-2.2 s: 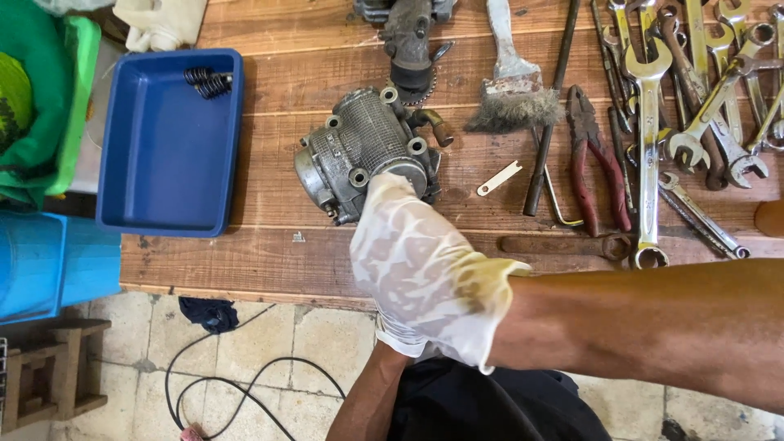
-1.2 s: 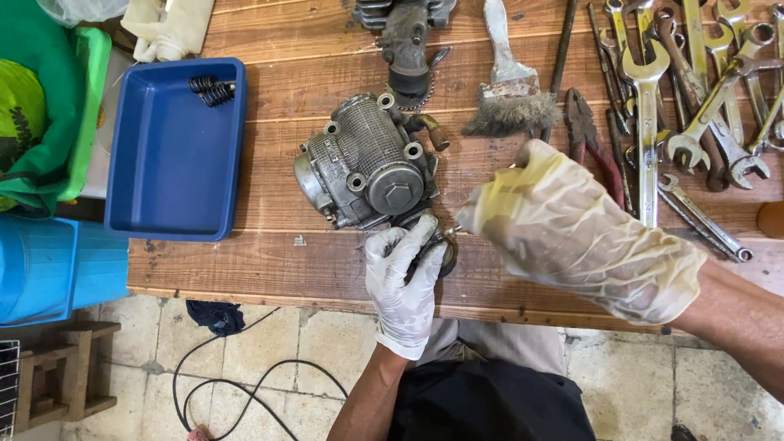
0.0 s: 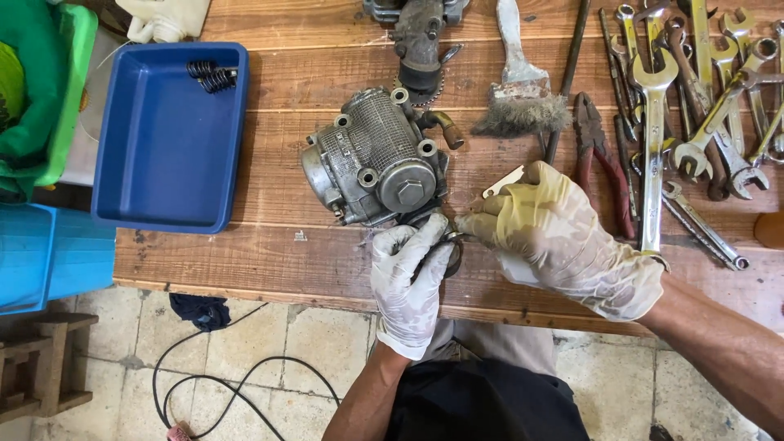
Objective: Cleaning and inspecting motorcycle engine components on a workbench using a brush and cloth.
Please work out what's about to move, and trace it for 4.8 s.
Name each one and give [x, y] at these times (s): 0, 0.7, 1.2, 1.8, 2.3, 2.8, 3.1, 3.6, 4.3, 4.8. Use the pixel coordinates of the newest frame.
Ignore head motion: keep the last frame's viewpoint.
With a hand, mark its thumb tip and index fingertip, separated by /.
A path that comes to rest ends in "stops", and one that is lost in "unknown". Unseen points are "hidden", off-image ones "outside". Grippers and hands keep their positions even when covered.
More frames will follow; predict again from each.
small silver combination wrench: [458, 235] [461, 234] [496, 233] [467, 270] [457, 268] [455, 264] [455, 263] [454, 264] hidden hidden
left hand: [442, 246]/[432, 220] [441, 251]/[429, 225] [413, 266]/[404, 243] [414, 266]/[403, 256] [433, 259]/[426, 250] [436, 263]/[427, 253] [435, 263]/[427, 251] [435, 263]/[426, 252] [401, 223]/[300, 131] [404, 200]/[318, 121]
right hand: [490, 244]/[460, 219] [492, 237]/[471, 218] [507, 254]/[493, 229] [474, 291]/[467, 275] [465, 288]/[459, 269] [462, 281]/[455, 267] [459, 271]/[447, 247] [455, 272]/[445, 267] [463, 274]/[487, 224] [448, 260]/[466, 207]

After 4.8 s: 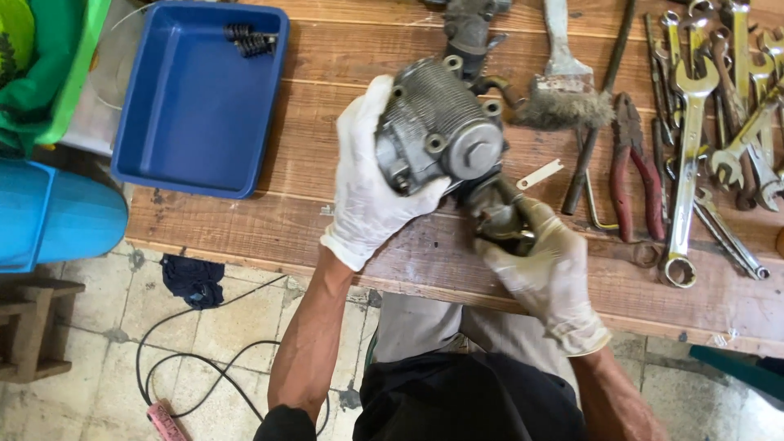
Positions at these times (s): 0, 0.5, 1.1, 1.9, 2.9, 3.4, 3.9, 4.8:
grey cylinder head with brass elbow pipe: [439, 129] [437, 103] [432, 91] [436, 141] [445, 133] [438, 140] [417, 145] [425, 140]
small silver combination wrench: hidden hidden hidden [500, 265] [604, 201] [610, 224] stops
left hand: [451, 177]/[378, 87] [450, 121]/[367, 34] [438, 104]/[370, 38] [443, 192]/[389, 97] [433, 197]/[376, 94] [426, 196]/[364, 108] [413, 197]/[350, 121] [426, 190]/[365, 104]
right hand: [480, 246]/[501, 195] [508, 203]/[519, 149] [510, 188]/[523, 136] [470, 259]/[499, 208] [633, 207]/[633, 189] [513, 237]/[520, 182] [432, 260]/[484, 184] [453, 260]/[497, 189]

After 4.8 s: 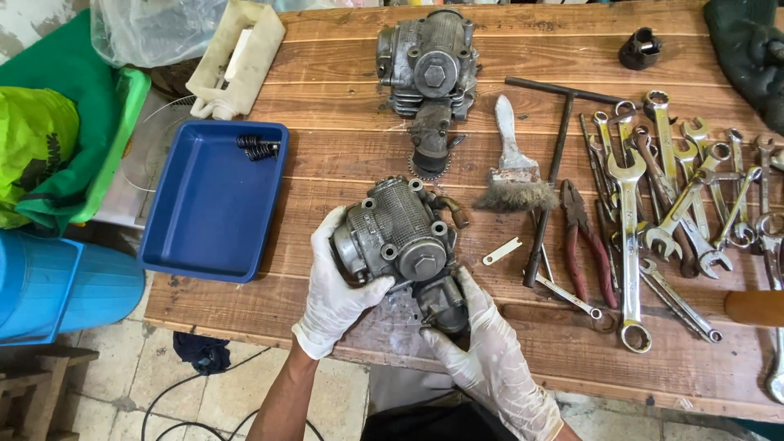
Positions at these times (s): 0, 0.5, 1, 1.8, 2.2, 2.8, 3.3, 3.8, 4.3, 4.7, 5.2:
grey cylinder head with brass elbow pipe: [394, 235] [394, 241] [396, 240] [396, 240] [396, 240] [396, 238] [396, 236] [395, 237] [395, 242] [393, 238] [367, 235]
left hand: [392, 282]/[344, 211] [373, 292]/[325, 214] [357, 289]/[318, 213] [353, 283]/[315, 196] [349, 269]/[324, 178] [385, 210]/[397, 194] [384, 214]/[393, 188] [354, 260]/[336, 192] [399, 302]/[343, 202] [408, 292]/[345, 204] [355, 285]/[314, 199]
right hand: [428, 334]/[463, 268] [443, 359]/[468, 317] [435, 371]/[457, 338] [438, 381]/[488, 342] [435, 351]/[487, 280] [410, 319]/[457, 259] [414, 319]/[452, 256] [477, 285]/[462, 259] [413, 299]/[441, 225] [420, 296]/[436, 227] [415, 301]/[415, 225]

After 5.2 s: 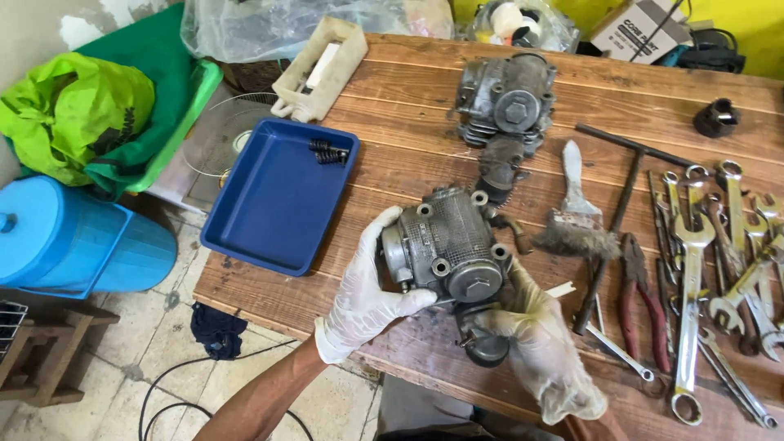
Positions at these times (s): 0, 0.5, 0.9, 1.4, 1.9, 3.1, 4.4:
grey cylinder head with brass elbow pipe: [446, 251] [371, 84] [374, 44] [382, 46] [377, 43] [383, 53] [383, 53]
cut-open cream plastic jug: [320, 70] [320, 70] [318, 62] [317, 55] [315, 50] [316, 66] [316, 66]
left hand: [430, 296]/[396, 208] [284, 95]/[253, 50] [324, 113]/[293, 57] [331, 95]/[296, 62] [329, 91]/[290, 57] [345, 168]/[321, 134] [505, 190]/[483, 152]
right hand: [475, 323]/[481, 249] [397, 155]/[396, 136] [372, 91]/[386, 92] [372, 83]/[384, 88] [368, 84]/[388, 86] [347, 168]/[342, 140] [546, 296]/[544, 298]

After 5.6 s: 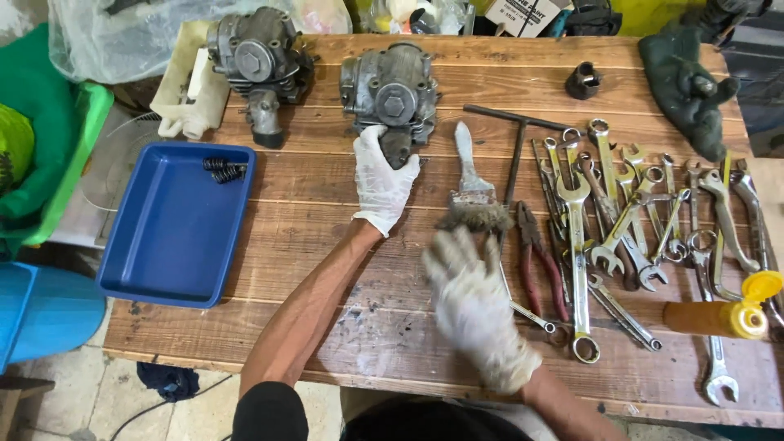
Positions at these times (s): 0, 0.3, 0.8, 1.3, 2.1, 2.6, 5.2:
dark grey cylinder head with intake stub: [390, 93] [379, 97] [371, 99] [370, 108] [372, 116] stops
round toothed metal sprocket: [400, 190] [400, 190] [394, 185] [393, 184] [357, 206] [293, 218] [194, 179]
left hand: [415, 158]/[385, 131] [387, 158]/[361, 128] [373, 160]/[350, 132] [379, 174]/[354, 145] [328, 212]/[326, 185] [283, 227]/[274, 212] [200, 192]/[197, 183]
right hand: [430, 291]/[424, 256] [452, 233]/[451, 195] [394, 207]/[397, 166] [388, 217]/[404, 175] [357, 240]/[361, 166] [313, 236]/[314, 179] unknown

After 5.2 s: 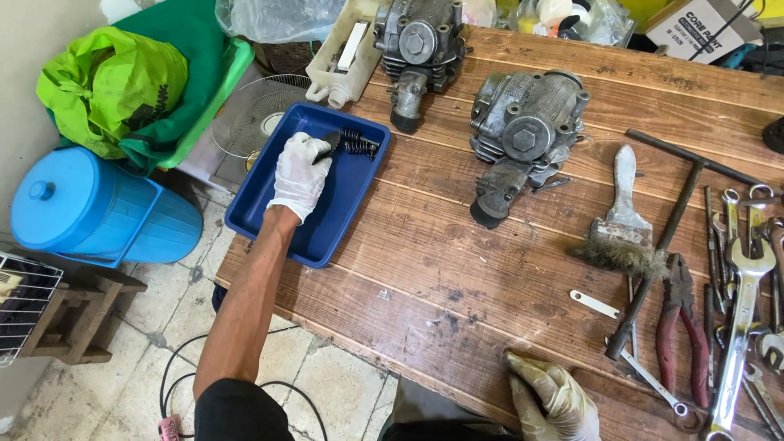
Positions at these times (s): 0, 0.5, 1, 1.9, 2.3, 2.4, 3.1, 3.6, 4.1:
dark grey cylinder head with intake stub: [529, 123] [529, 123] [529, 123] [524, 134] [503, 223] [506, 250] [507, 289] stops
left hand: [327, 159]/[328, 149] [335, 162]/[325, 134] [350, 135]/[341, 105] [501, 105]/[493, 82] [469, 206]/[452, 169] [469, 237]/[448, 197] [476, 285]/[454, 236] [454, 362]/[422, 310] [518, 413]/[489, 341]

